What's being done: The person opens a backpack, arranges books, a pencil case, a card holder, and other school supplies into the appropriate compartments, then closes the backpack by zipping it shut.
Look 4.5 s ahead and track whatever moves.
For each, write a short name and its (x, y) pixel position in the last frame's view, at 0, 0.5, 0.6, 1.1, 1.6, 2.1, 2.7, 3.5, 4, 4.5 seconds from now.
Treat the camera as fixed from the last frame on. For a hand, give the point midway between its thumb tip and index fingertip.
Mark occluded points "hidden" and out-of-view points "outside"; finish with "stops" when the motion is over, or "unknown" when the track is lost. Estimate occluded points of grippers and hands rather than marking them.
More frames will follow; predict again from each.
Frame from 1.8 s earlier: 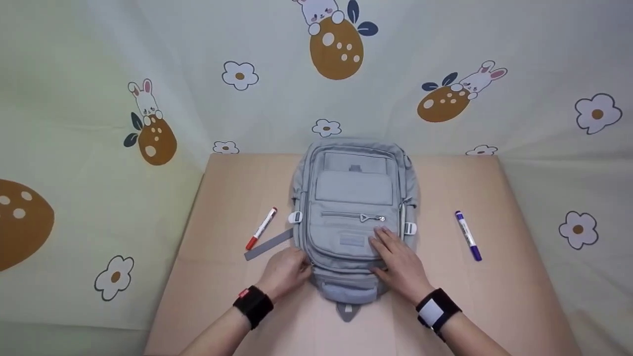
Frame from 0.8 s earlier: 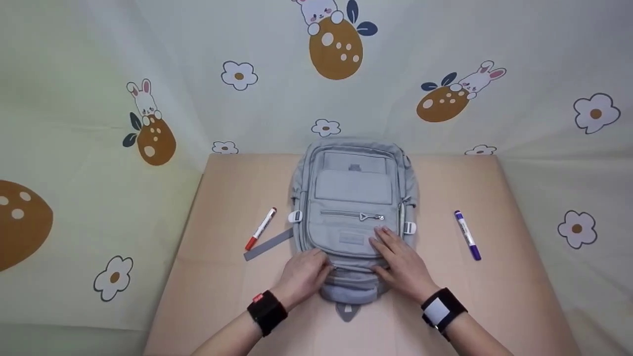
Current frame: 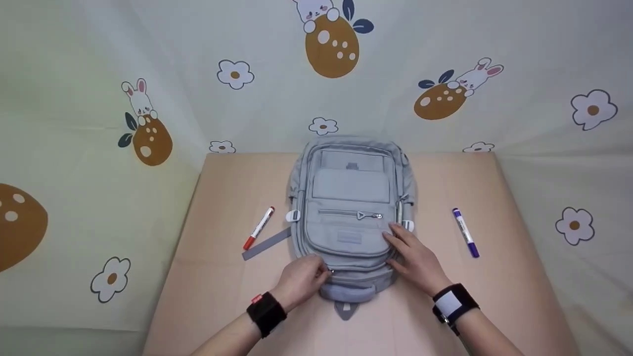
left hand: (324, 277) (361, 276) (364, 276) (350, 276) (313, 263) (314, 261) (313, 260) (354, 264) (380, 260) (378, 262)
right hand: (383, 250) (383, 249) (383, 249) (378, 259) (374, 262) (356, 283) (397, 269) (393, 267) (396, 265) (404, 241)

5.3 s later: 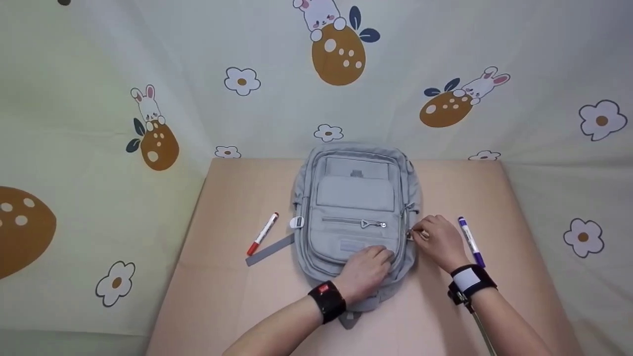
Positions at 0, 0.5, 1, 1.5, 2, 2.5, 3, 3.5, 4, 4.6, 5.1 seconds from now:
left hand: (384, 271) (385, 270) (385, 269) (383, 269) (382, 239) (381, 230) (381, 230) (376, 245) (342, 263) stops
right hand: (409, 235) (410, 213) (413, 208) (400, 213) (398, 214) (401, 219) (402, 242) (402, 248) (402, 251) (392, 273) (378, 277)

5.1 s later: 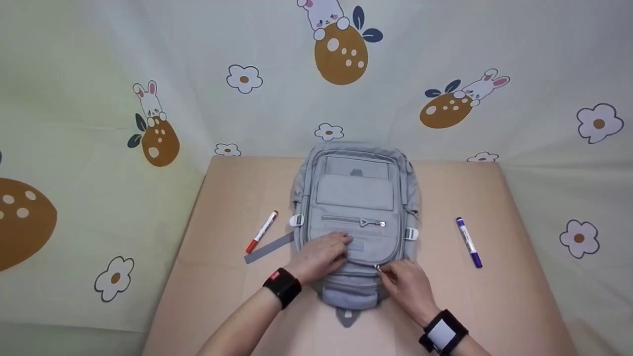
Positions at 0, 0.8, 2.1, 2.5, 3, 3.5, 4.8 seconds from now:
left hand: (340, 260) (313, 254) (331, 266) (323, 266) (314, 267) (301, 254) (297, 235)
right hand: (376, 276) (376, 278) (333, 270) (349, 264) (352, 262) (352, 262) (324, 256)

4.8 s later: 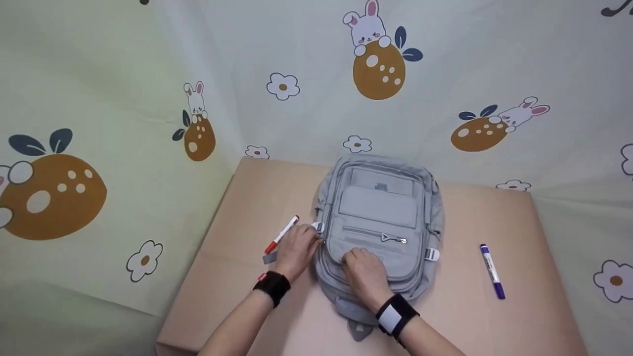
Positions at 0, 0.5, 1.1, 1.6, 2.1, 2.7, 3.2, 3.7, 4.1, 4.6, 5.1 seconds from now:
blue-capped marker: (493, 271) (493, 271) (493, 271) (493, 271) (493, 271) (493, 271) (493, 271) (493, 271) (493, 267) (467, 259) (420, 250)
left hand: (316, 242) (320, 218) (325, 217) (345, 264) (345, 260) (347, 247) (350, 221) (353, 211) (355, 209) stops
right hand: (341, 265) (340, 266) (341, 266) (361, 272) (393, 271) (400, 254) (422, 238) (485, 265) (490, 281) (465, 274) (414, 265)

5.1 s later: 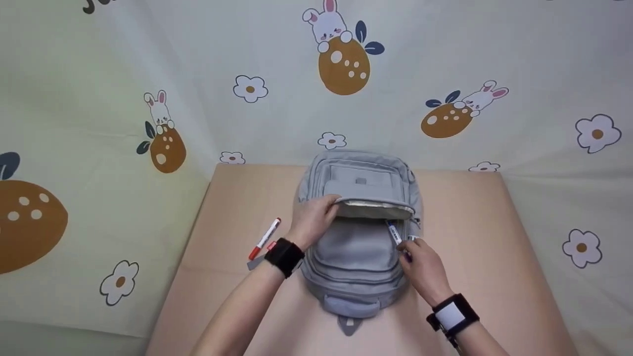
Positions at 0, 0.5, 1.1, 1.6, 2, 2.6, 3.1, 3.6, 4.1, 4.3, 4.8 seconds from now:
red-capped marker: (265, 238) (265, 238) (265, 238) (265, 238) (265, 238) (265, 239) (265, 239) (272, 238) (348, 257) (365, 247) (372, 233)
blue-capped marker: (399, 240) (386, 225) (389, 237) stops
left hand: (337, 205) (337, 205) (335, 206) (335, 209) (335, 211) (288, 214) (255, 250) (263, 255) (339, 270) (358, 261) (367, 244)
right hand: (396, 255) (378, 237) (393, 236) (394, 214) (378, 214) stops

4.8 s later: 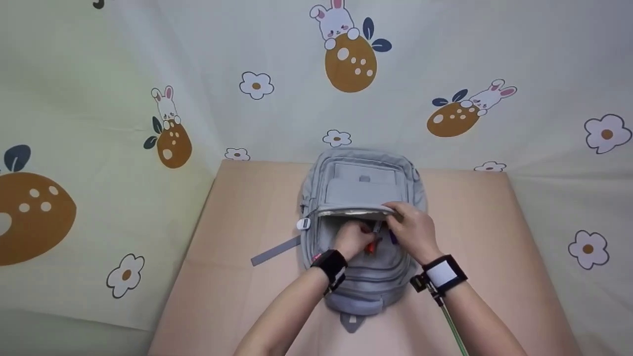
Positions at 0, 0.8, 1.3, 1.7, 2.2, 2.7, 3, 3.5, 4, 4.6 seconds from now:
left hand: (371, 242) (366, 242) (340, 230) (334, 248) (331, 263) (317, 228) (312, 213) (309, 216) (308, 223) (306, 241)
right hand: (381, 213) (381, 215) (379, 234) (376, 252) (379, 263) (369, 260) (345, 266) (338, 262) stops

